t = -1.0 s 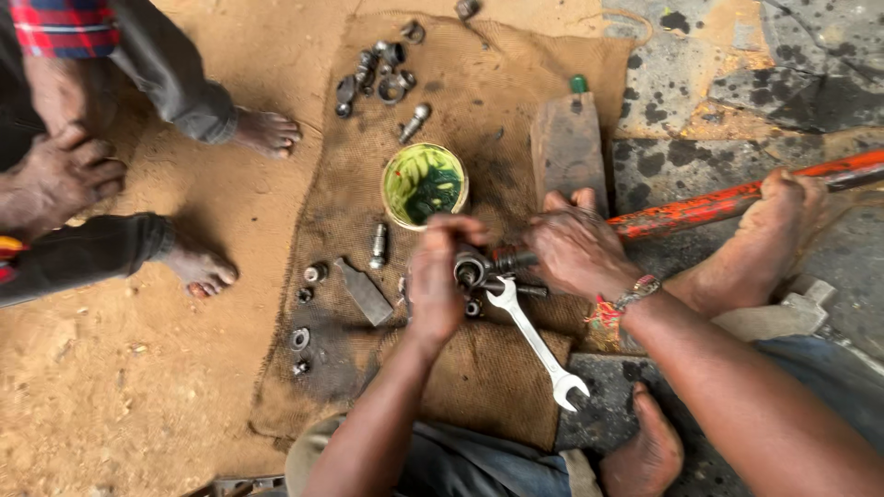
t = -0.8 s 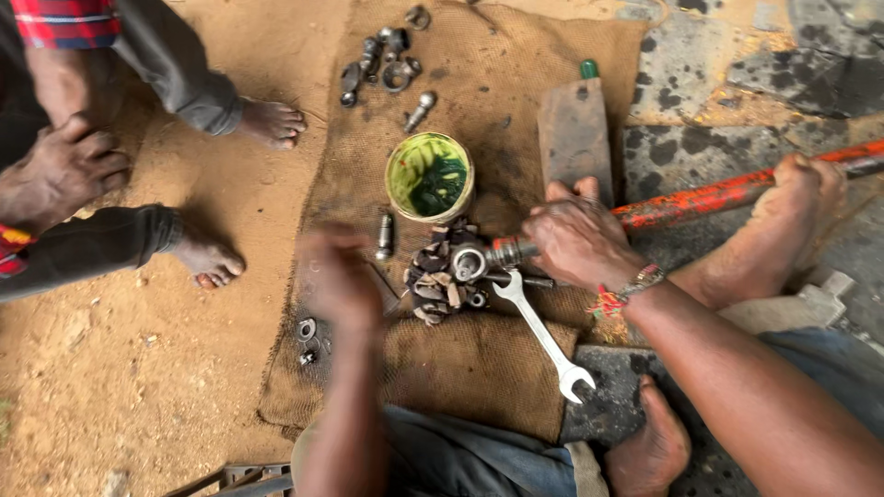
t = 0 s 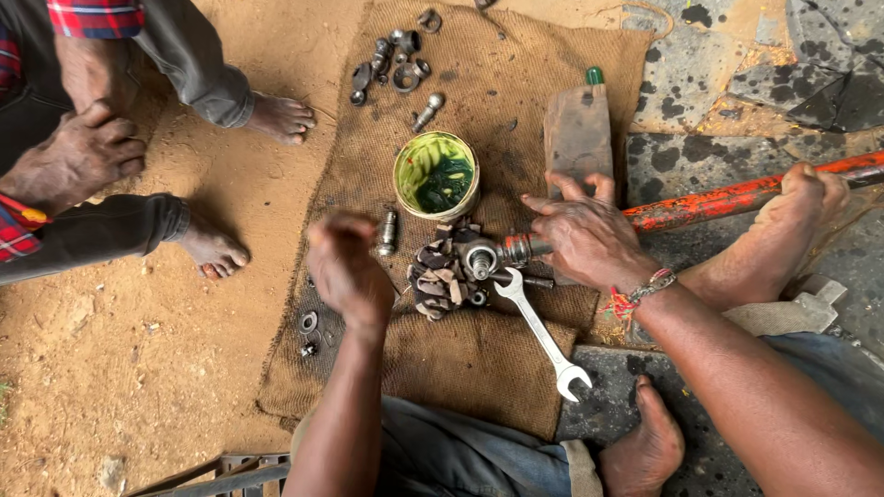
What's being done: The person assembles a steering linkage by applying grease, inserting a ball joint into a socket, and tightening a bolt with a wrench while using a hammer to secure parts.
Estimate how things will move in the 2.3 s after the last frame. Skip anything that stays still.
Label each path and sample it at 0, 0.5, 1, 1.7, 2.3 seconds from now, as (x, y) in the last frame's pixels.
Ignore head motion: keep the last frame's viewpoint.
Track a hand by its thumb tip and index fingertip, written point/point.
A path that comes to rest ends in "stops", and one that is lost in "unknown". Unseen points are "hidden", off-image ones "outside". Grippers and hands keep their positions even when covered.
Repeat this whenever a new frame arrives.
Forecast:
orange steering linkage rod with ball joint socket: (688, 208) (688, 209) (718, 222) (704, 224) (713, 220)
silver open-ended wrench: (541, 333) (541, 333) (541, 333) (542, 327) (578, 324)
left hand: (346, 228)/(394, 230) (457, 236)/(472, 252) (514, 303)/(506, 262) (524, 283)/(497, 246) (521, 279)/(496, 248)
right hand: (546, 263)/(534, 237) (541, 267)/(545, 242) (548, 277)/(538, 246) (560, 349)/(555, 313) (611, 373)/(608, 332)

